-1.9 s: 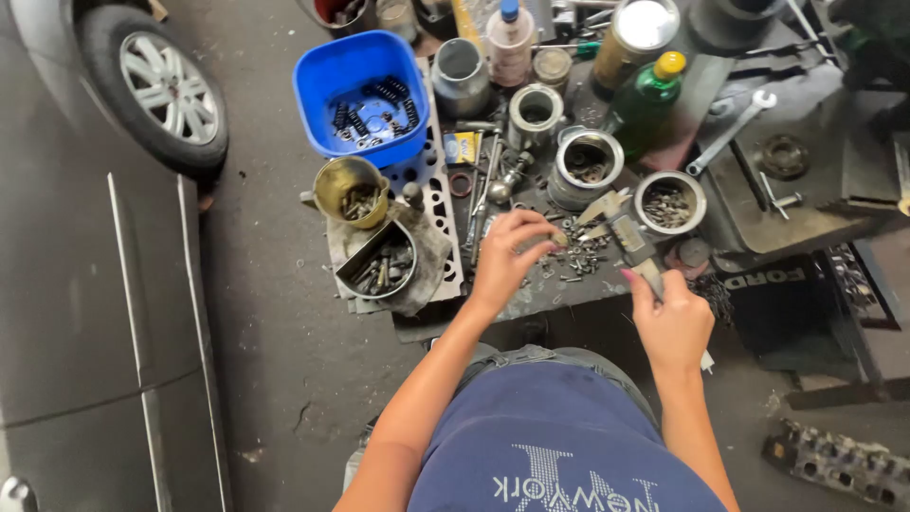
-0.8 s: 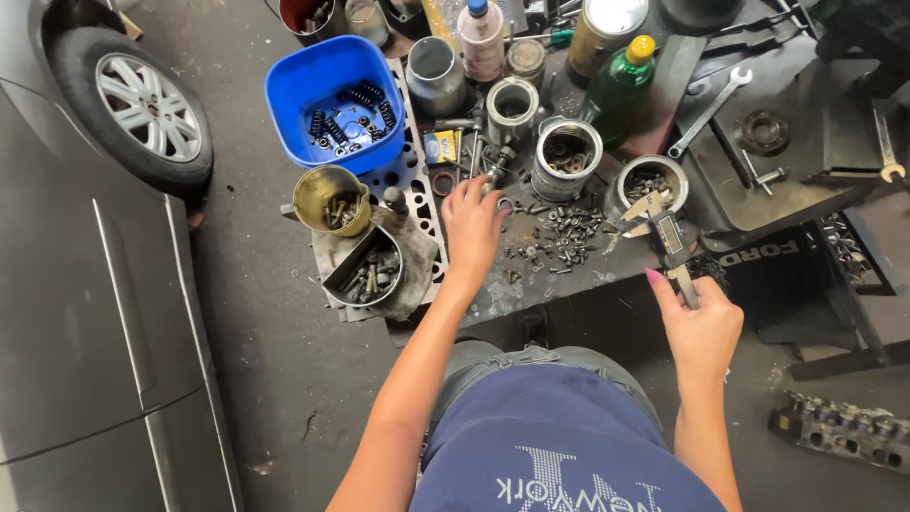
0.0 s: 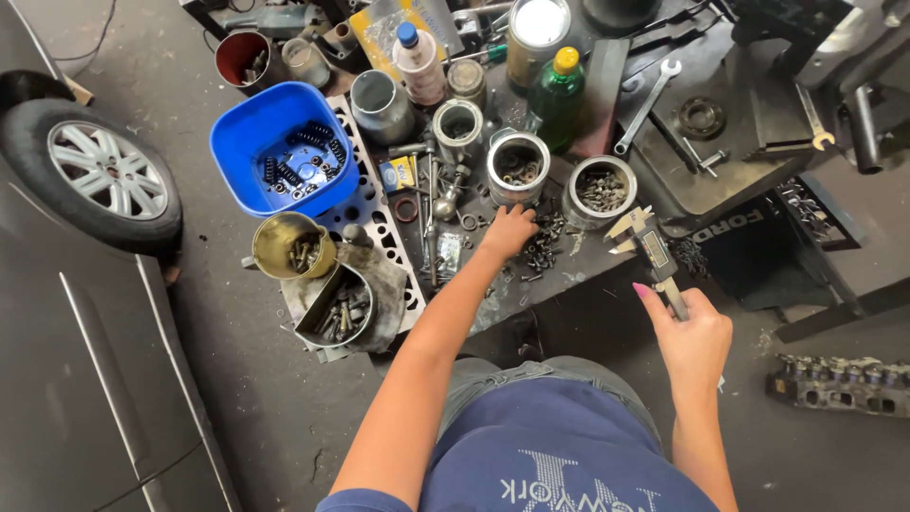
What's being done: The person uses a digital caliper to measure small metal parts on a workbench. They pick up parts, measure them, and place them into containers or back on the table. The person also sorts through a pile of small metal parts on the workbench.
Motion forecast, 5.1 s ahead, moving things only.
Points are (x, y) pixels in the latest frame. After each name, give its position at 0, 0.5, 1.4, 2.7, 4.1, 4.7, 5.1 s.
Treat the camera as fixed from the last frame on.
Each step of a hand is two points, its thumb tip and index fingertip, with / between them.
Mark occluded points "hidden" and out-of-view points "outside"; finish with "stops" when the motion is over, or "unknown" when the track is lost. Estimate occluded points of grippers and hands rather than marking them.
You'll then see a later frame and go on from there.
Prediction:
digital caliper: (655, 253) (651, 252) (628, 241) (535, 241) (546, 248) stops
small metal bolt: hidden hidden (536, 225) (480, 256) (500, 268) stops
left hand: (521, 234)/(529, 232) (534, 231)/(534, 235) (533, 220)/(534, 215) (485, 259)/(479, 250) (505, 275)/(497, 257) (501, 278)/(497, 264) (501, 280)/(495, 267)
right hand: (644, 291)/(672, 317) (638, 292)/(668, 316) (620, 283)/(653, 307) (543, 280)/(576, 278) (556, 284)/(604, 290) stops

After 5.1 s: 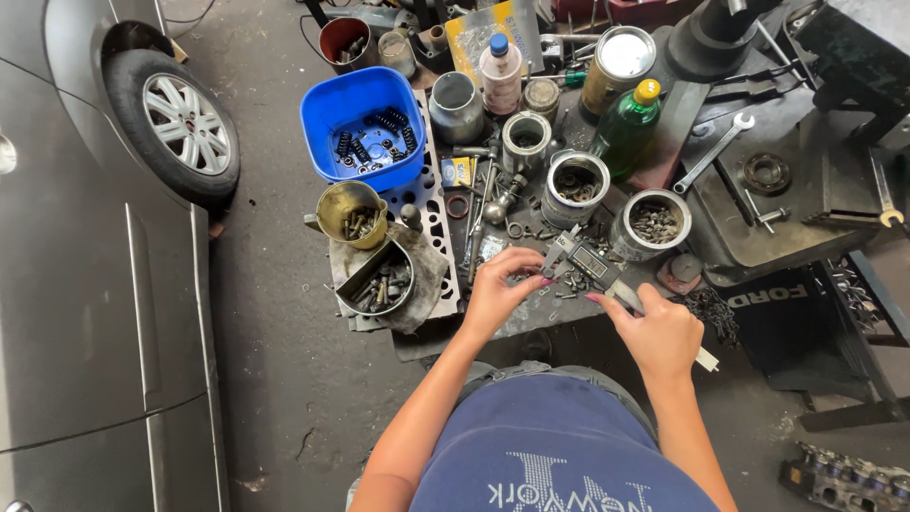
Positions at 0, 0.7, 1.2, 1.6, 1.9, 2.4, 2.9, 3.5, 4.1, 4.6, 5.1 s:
digital caliper: (593, 265) (594, 265) (593, 264) (593, 265) (598, 259) (630, 243) (673, 255) (715, 285) (726, 305) stops
small metal bolt: (547, 273) (548, 273) (548, 275) (546, 274) (538, 272) (381, 268) hidden hidden hidden hidden hidden
left hand: (549, 279)/(546, 265) (547, 277)/(545, 270) (545, 279)/(545, 269) (546, 281)/(546, 269) (535, 277)/(534, 270) (384, 276)/(379, 271) (386, 279)/(376, 279) (569, 287)/(564, 282) (578, 257)/(593, 252) (600, 264)/(601, 263) (601, 254)/(604, 254)
right hand: (596, 301)/(645, 315) (597, 300)/(645, 316) (595, 302)/(646, 318) (595, 302)/(646, 318) (601, 296)/(640, 311) (632, 276)/(625, 282) (675, 288)/(679, 295) (695, 317)/(700, 329) (713, 334)/(709, 346) (711, 331)/(698, 338) (710, 333)/(702, 340)

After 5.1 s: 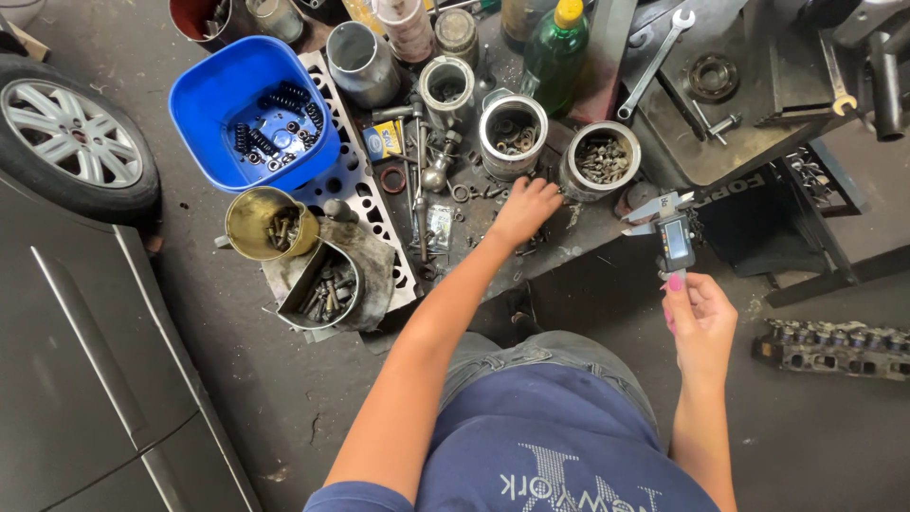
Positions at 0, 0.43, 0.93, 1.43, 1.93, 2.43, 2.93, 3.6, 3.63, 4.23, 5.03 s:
digital caliper: (677, 243) (653, 232) (571, 216) (549, 225) (545, 228) (531, 234) (528, 235) (519, 247) (517, 246) (512, 242) (508, 254)
small metal nut: hidden hidden (480, 237) (478, 249) (481, 248) (479, 246) (476, 250) (476, 263) (476, 262) (475, 261) (470, 274)
left hand: (552, 201)/(555, 200) (452, 213)/(449, 196) (491, 250)/(484, 226) (481, 258)/(476, 241) (481, 257)/(478, 241) (480, 251)/(475, 238) (482, 257)/(476, 242) (486, 279)/(472, 246) (486, 282)/(473, 248) (468, 278)/(458, 247) (474, 286)/(464, 264)
right hand: (671, 276)/(664, 283) (639, 264)/(646, 281) (572, 256)/(582, 262) (548, 263)/(570, 271) (549, 269)/(566, 255) (536, 270)/(555, 259) (535, 267)/(568, 265) (530, 273)/(567, 268) (529, 273)/(567, 268) (532, 265)/(565, 252) (528, 276)/(560, 266)

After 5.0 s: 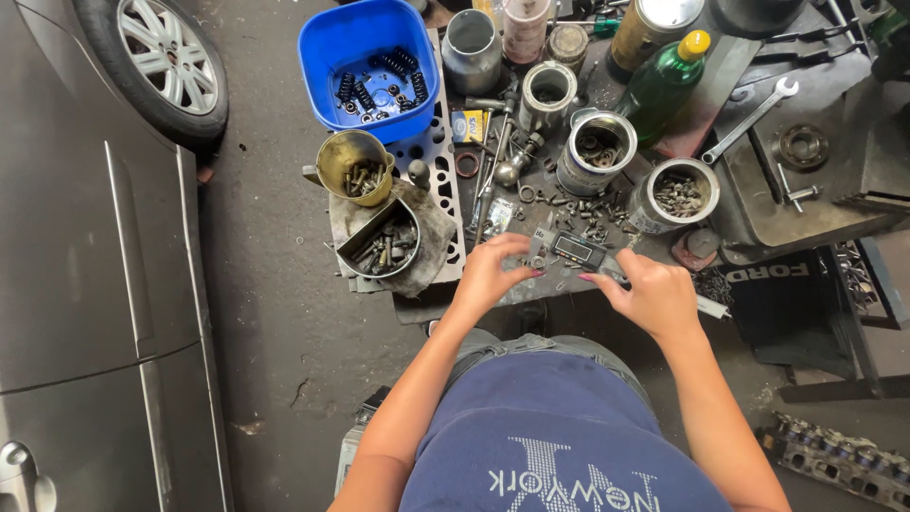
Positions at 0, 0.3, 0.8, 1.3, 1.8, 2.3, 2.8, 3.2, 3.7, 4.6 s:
digital caliper: (579, 252) (597, 231) (662, 217) (684, 257) (671, 262) (634, 243) (614, 239) (607, 240) stops
small metal nut: hidden hidden hidden hidden (557, 222) (545, 221) (549, 236) (561, 234) (563, 241) (560, 249)
left hand: (536, 274)/(531, 252) (514, 265)/(511, 256) (431, 241)/(416, 221) (552, 256)/(557, 253) (561, 226)/(561, 219) (548, 230)/(551, 221) (540, 226)/(544, 228) (552, 229)/(558, 238) stops
right hand: (593, 277)/(627, 275) (598, 266)/(623, 253) (650, 252)/(676, 254) (671, 291)/(694, 297) (661, 295)/(681, 302) (631, 278)/(655, 281) (610, 275)/(628, 278) (605, 274)/(625, 282) (602, 273)/(631, 292) (598, 277)/(643, 293)

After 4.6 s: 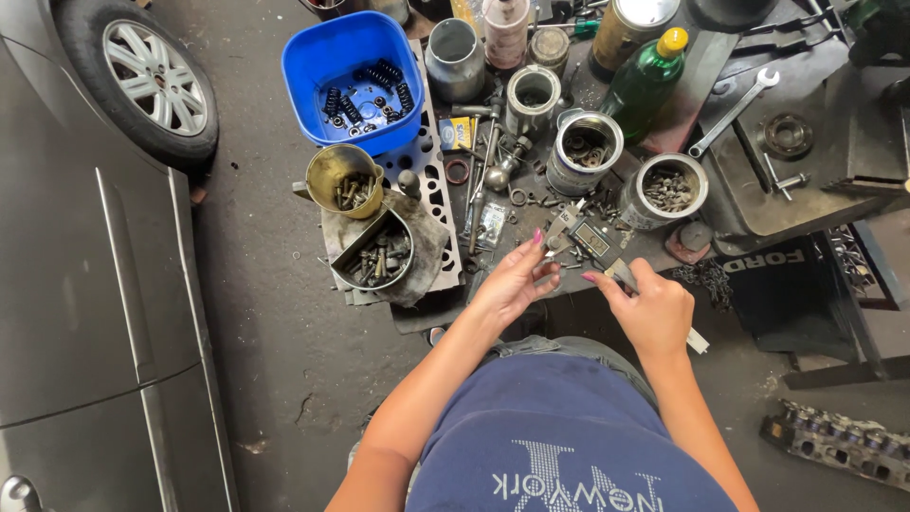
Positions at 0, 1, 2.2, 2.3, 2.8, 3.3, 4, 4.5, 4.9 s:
digital caliper: (594, 243) (660, 217) (677, 176) stops
left hand: (542, 239)/(552, 242) (471, 238)/(463, 231) (523, 287)/(517, 284) (524, 283)/(519, 279) (522, 298)/(516, 293) (535, 276)/(511, 261) (481, 238)/(506, 242) (484, 248)/(511, 255) (484, 248)/(506, 257)
right hand: (589, 277)/(634, 291) (645, 250)/(663, 266) (669, 217)/(706, 192) (676, 223)/(723, 189) (574, 241)/(572, 226) (535, 255)/(534, 246) (519, 225)/(515, 215) (504, 248)/(503, 241) (526, 276)/(518, 270)

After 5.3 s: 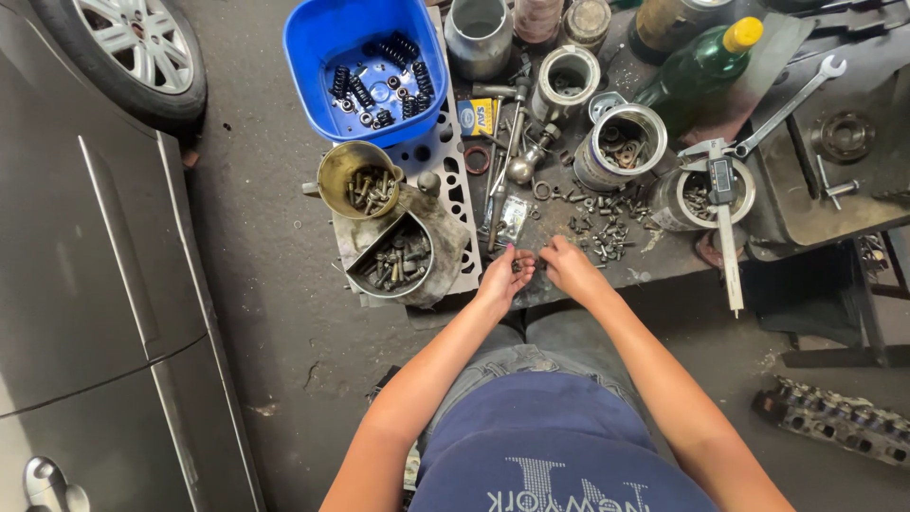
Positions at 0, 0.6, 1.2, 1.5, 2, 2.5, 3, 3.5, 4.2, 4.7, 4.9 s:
handful of small metal nuts: (518, 266) (524, 271) (523, 267) (523, 265) (522, 263) (520, 263) (517, 260) (520, 260) (519, 269) (490, 273) hidden
left hand: (511, 243)/(531, 253) (518, 243)/(541, 254) (518, 239)/(543, 245) (518, 239)/(541, 243) (515, 237)/(539, 241) (513, 238)/(536, 242) (509, 233)/(532, 237) (509, 235)/(529, 238) (507, 237)/(525, 243) (481, 246)/(504, 257) (375, 248)/(406, 249)
right hand: (548, 268)/(541, 257) (568, 209)/(569, 198) (566, 200)/(564, 200) (557, 228)/(553, 225) (545, 203)/(546, 200) (530, 220)/(530, 204) (543, 209)/(542, 196) (525, 240)/(525, 229) (521, 262)/(524, 254) (482, 229)/(488, 218) (414, 247)/(417, 238)

